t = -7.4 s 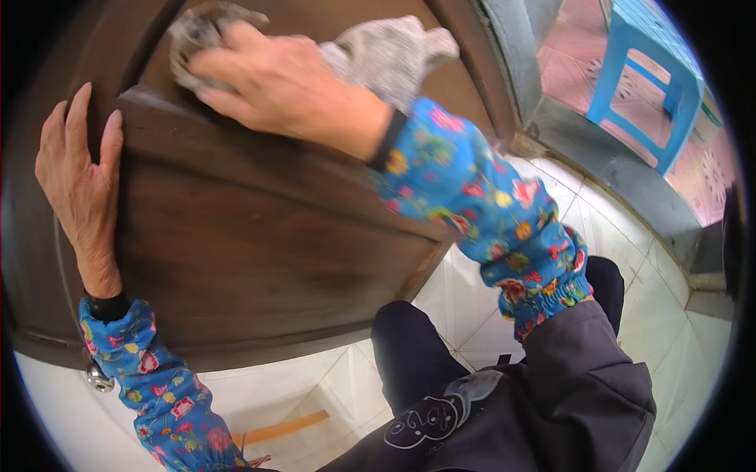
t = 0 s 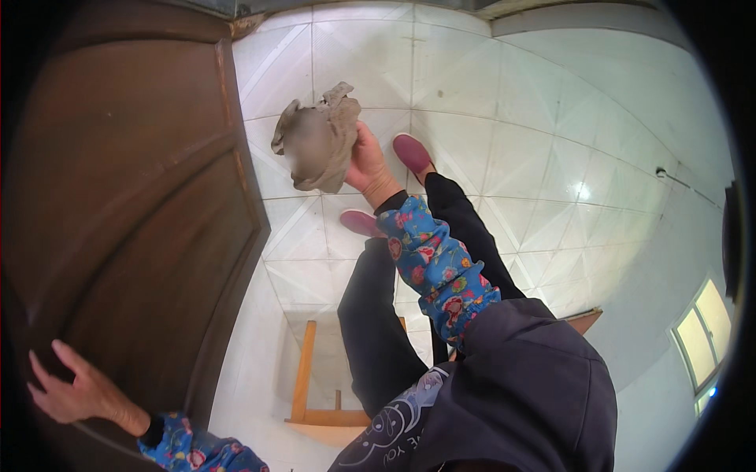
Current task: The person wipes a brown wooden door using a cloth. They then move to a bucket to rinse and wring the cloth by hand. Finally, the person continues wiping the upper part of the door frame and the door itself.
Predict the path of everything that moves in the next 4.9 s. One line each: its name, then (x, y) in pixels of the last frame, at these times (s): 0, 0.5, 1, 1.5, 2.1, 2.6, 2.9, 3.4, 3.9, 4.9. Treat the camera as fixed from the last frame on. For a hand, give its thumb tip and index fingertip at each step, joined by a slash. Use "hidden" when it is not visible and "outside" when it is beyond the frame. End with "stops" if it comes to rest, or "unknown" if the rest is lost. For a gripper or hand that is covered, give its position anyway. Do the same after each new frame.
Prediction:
grey-brown cleaning cloth: (317, 142) (352, 109) (434, 6) outside outside outside outside outside outside outside
right hand: (347, 118)/(320, 116) (394, 72)/(358, 69) outside outside outside outside outside outside outside outside

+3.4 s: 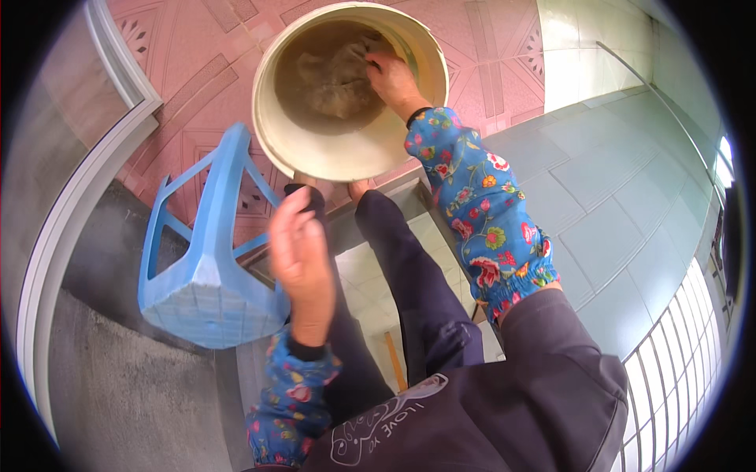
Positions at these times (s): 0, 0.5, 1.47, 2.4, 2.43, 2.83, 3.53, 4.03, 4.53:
grey-brown cleaning cloth: (338, 80) (324, 94) (302, 90) (336, 103) (335, 102) (317, 94) (320, 109) (309, 100) (322, 126)
left hand: (295, 223)/(289, 198) (310, 111)/(307, 113) (281, 108)/(274, 108) (314, 101)/(320, 95) (311, 101)/(318, 98) (310, 93)/(300, 102) (301, 112)/(313, 101) (299, 107)/(285, 110) (291, 101)/(318, 92)
right hand: (362, 65)/(360, 59) (328, 63)/(335, 56) (321, 76)/(329, 62) (323, 78)/(330, 66) (325, 75)/(333, 64) (330, 77)/(333, 64) (312, 107)/(311, 97) (333, 88)/(335, 73) (334, 164)/(345, 151)

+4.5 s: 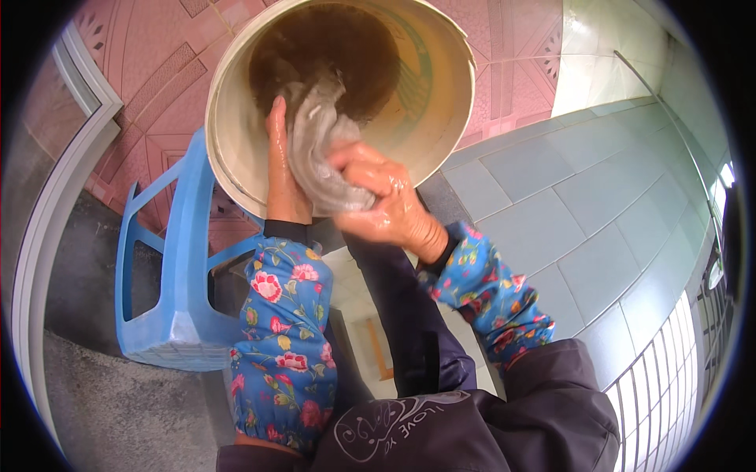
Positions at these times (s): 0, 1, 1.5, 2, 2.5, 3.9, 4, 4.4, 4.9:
grey-brown cleaning cloth: (319, 147) (309, 115) (306, 95) (286, 110) (294, 94) (298, 92) (319, 82) (304, 129) (286, 100)
left hand: (277, 107)/(312, 94) (296, 118)/(258, 111) (276, 109)/(295, 112) (281, 120)/(299, 119) (289, 109)/(274, 115) (289, 106)/(283, 113) (282, 104)/(288, 108) (291, 116)/(312, 107) (275, 115)/(270, 120)
right hand: (335, 202)/(349, 188) (305, 85)/(315, 69) (306, 117)/(306, 110) (283, 97)/(300, 95) (325, 70)/(332, 51) (325, 88)/(333, 72) (332, 116)/(339, 101) (308, 168)/(321, 162) (315, 63)/(319, 53)

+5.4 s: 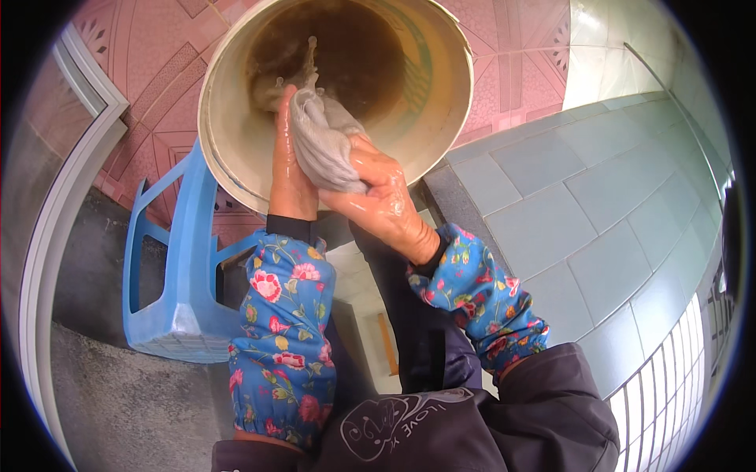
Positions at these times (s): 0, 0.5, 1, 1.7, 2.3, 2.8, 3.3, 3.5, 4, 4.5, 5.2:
grey-brown cleaning cloth: (324, 139) (325, 99) (309, 89) (326, 106) (340, 78) (371, 216) (381, 143) (378, 143) (373, 132) (425, 190) outside
left hand: (287, 101)/(312, 92) (304, 103)/(314, 95) (292, 95)/(288, 100) (299, 105)/(314, 99) (305, 100)/(346, 104) (312, 129)/(353, 114) (343, 131)/(373, 120) (337, 132)/(375, 121) (407, 133)/(392, 109) (446, 213)/(400, 147) outside
right hand: (330, 188)/(328, 160) (321, 67)/(328, 62) (331, 82)/(331, 69) (315, 65)/(326, 63) (352, 122)/(357, 101) (426, 301)/(433, 289) (403, 80)/(371, 78) (392, 79)/(355, 74) (330, 104)/(323, 96) (387, 164)/(387, 142) (638, 438)/(646, 421)

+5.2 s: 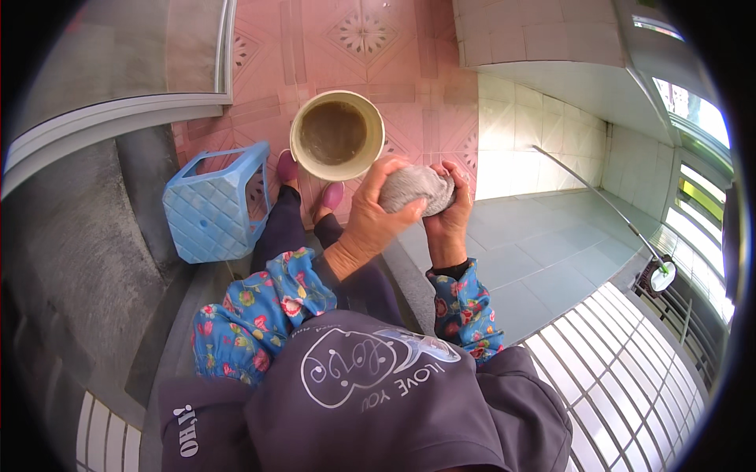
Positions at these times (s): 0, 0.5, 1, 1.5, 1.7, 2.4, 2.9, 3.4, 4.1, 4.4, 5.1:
grey-brown cleaning cloth: (416, 190) (465, 240) (403, 196) (398, 160) (384, 155) (432, 160) (466, 185) (491, 253) (473, 276) (461, 313) (446, 377)
left hand: (419, 202)/(405, 163) (451, 289)/(489, 273) (416, 246)/(416, 243) (385, 201)/(406, 196) (371, 183)/(393, 157) (405, 178)/(407, 139) (401, 182)/(396, 139) (448, 258)/(487, 200) (476, 247)/(486, 250) (442, 278)/(462, 268) (413, 385)/(437, 356)
right hand: (454, 171)/(447, 162) (465, 170)/(442, 168) (349, 174)/(350, 181) (369, 144)/(363, 137) (396, 135)/(385, 135) (441, 167)/(443, 143) (516, 207)/(531, 179) (523, 258)/(538, 241) (485, 303)/(506, 266) (479, 344)/(488, 328) (442, 398)/(444, 384)

